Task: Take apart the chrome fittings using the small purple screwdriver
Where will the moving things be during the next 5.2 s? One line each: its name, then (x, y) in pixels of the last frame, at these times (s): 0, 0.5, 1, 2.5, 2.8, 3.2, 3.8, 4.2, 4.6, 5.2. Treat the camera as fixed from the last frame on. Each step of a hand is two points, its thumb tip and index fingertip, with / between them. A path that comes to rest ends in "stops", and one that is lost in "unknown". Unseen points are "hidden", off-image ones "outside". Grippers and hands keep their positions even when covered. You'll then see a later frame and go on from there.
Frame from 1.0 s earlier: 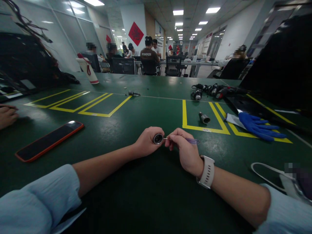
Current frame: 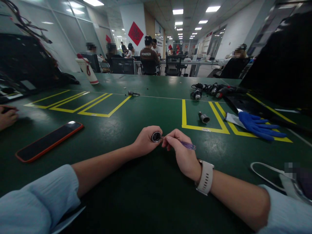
right hand: (167, 138)/(166, 143) (170, 133)/(169, 138) stops

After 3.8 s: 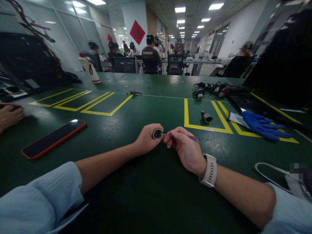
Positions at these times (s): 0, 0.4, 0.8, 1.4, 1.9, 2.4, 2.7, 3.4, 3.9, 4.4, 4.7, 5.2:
small purple screwdriver: (181, 136) (181, 138) (181, 139) (181, 137) (181, 136) (181, 137) (180, 139) (179, 141) (183, 141) (183, 144) (178, 142) (179, 139)
right hand: (172, 132)/(171, 136) (170, 133)/(170, 137) (169, 134)/(169, 138) (171, 133)/(170, 136) (171, 133)/(170, 137) (172, 132)/(171, 136) (168, 135)/(167, 139) (167, 136)/(165, 140) (172, 135)/(170, 141) (171, 136)/(168, 143) (165, 137)/(163, 141) (167, 134)/(164, 136)

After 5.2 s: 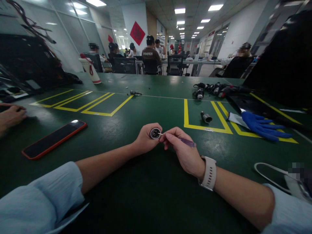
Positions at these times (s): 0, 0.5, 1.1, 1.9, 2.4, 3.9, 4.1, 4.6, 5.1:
small purple screwdriver: (178, 139) (178, 139) (178, 139) (178, 139) (178, 139) (177, 142) (176, 143) (173, 145) (173, 145)
right hand: (167, 134)/(164, 137) (166, 135)/(164, 138) (166, 134)/(164, 138) (166, 134)/(164, 137) (166, 134)/(163, 137) (165, 136)/(163, 141) (164, 137)/(162, 142) (163, 139)/(159, 141) (163, 139)/(158, 142)

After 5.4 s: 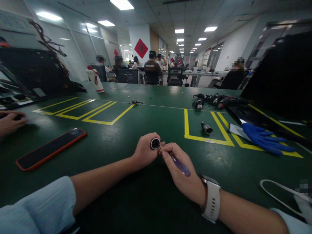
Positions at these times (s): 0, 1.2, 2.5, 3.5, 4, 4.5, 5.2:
small purple screwdriver: (174, 159) (176, 153) (164, 186) (165, 186) (161, 180) (156, 165) (163, 178)
chrome cylindrical fitting: (155, 144) (153, 142) (199, 129) (193, 126) stops
chrome fitting with short wires: (136, 102) (136, 102) (136, 102) (136, 102) (136, 102) (138, 101) (142, 116)
left hand: (164, 144)/(158, 148) (167, 146)/(166, 147) (208, 136)/(204, 118) (153, 106)/(150, 103) (140, 103)/(137, 98) (141, 102)/(139, 99) (143, 119)/(143, 113)
right hand: (164, 154)/(160, 156) (169, 155)/(168, 149) (157, 184)/(150, 182) (160, 183)/(152, 181) (158, 177)/(151, 177) (154, 171)/(150, 173) (160, 176)/(152, 172)

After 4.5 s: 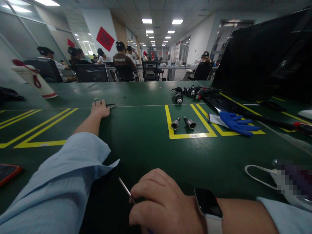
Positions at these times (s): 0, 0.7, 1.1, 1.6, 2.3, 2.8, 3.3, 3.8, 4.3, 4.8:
small purple screwdriver: (136, 205) (151, 220) (158, 224) (169, 209) (163, 188) (163, 188) (163, 194) (163, 193) (162, 189) (160, 194)
chrome fitting with short wires: (106, 105) (109, 130) (103, 206) (119, 212) (117, 221) (116, 222) (119, 222) (116, 220) (112, 224) (112, 219)
left hand: (112, 106)/(109, 103) (116, 128)/(115, 121) (129, 172)/(127, 162) (140, 183)/(133, 183) (137, 186)/(132, 193) (136, 186)/(131, 193) (135, 186)/(133, 191) (136, 184)/(132, 190) stops
right hand: (133, 222)/(128, 223) (145, 217)/(131, 219) (147, 230)/outside (152, 207)/(147, 217) (146, 192)/(145, 197) (146, 193)/(145, 199) (145, 199)/(143, 206) (146, 195)/(145, 203) (146, 191)/(146, 197) (142, 198)/(139, 205)

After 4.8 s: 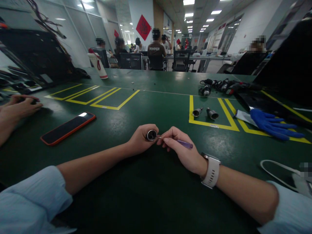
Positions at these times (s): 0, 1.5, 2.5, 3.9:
small purple screwdriver: (176, 141) (170, 150) (174, 143) (175, 140)
right hand: (164, 140)/(162, 142) (161, 148)/(156, 148) (162, 141)/(158, 143) (163, 138)/(160, 140)

